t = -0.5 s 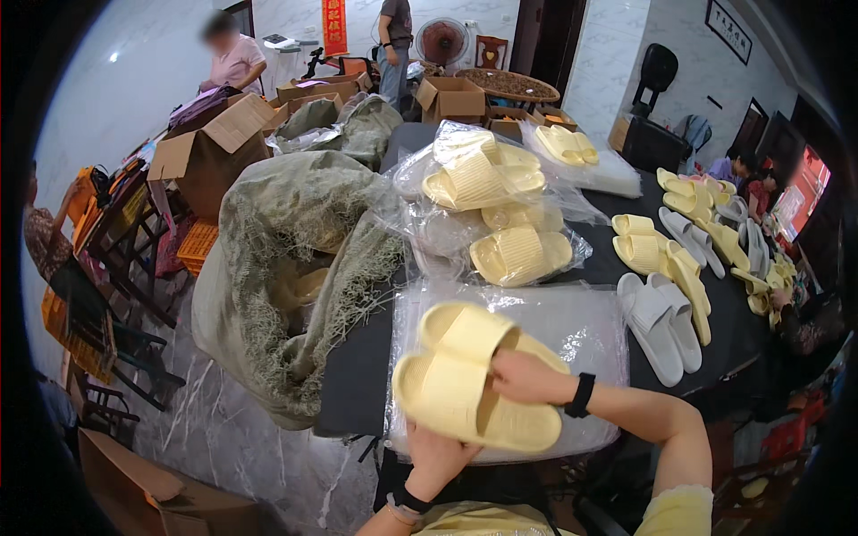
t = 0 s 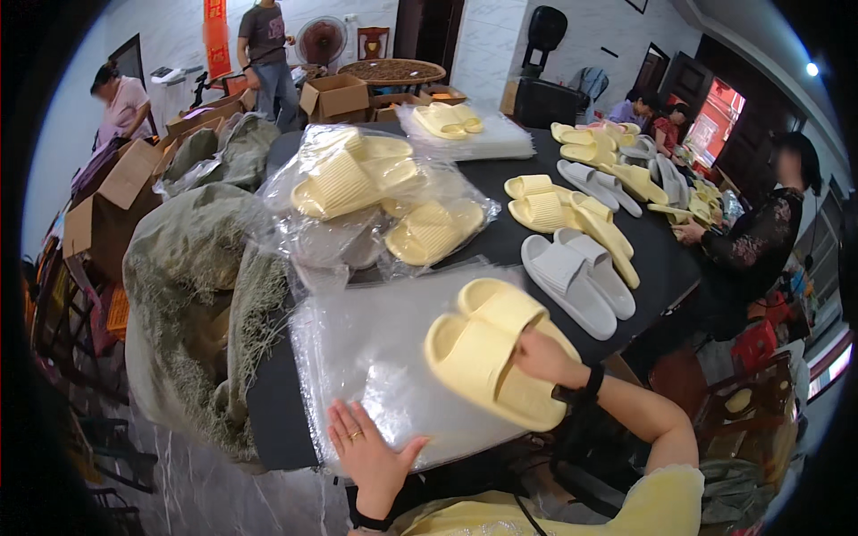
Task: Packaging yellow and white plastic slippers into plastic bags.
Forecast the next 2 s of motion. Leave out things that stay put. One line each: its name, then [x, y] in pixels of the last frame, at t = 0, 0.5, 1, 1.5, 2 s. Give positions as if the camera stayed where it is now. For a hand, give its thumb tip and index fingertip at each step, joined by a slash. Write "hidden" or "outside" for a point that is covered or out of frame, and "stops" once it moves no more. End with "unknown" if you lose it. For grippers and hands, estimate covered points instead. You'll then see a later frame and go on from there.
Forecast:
pair of loose yellow slippers: [499, 351] [540, 292] [547, 290] stops
bagged pair of yellow slippers: [353, 174] [353, 174] [353, 174] [374, 186] [405, 360]
left hand: [424, 439]/[351, 407] [421, 436]/[350, 408] [428, 433]/[358, 405] [431, 435]/[362, 407] [426, 438]/[369, 402]
right hand: [513, 353]/[511, 346] [546, 293]/[552, 281] [397, 200]/[390, 223] [426, 195]/[414, 197] [497, 433]/[473, 446]

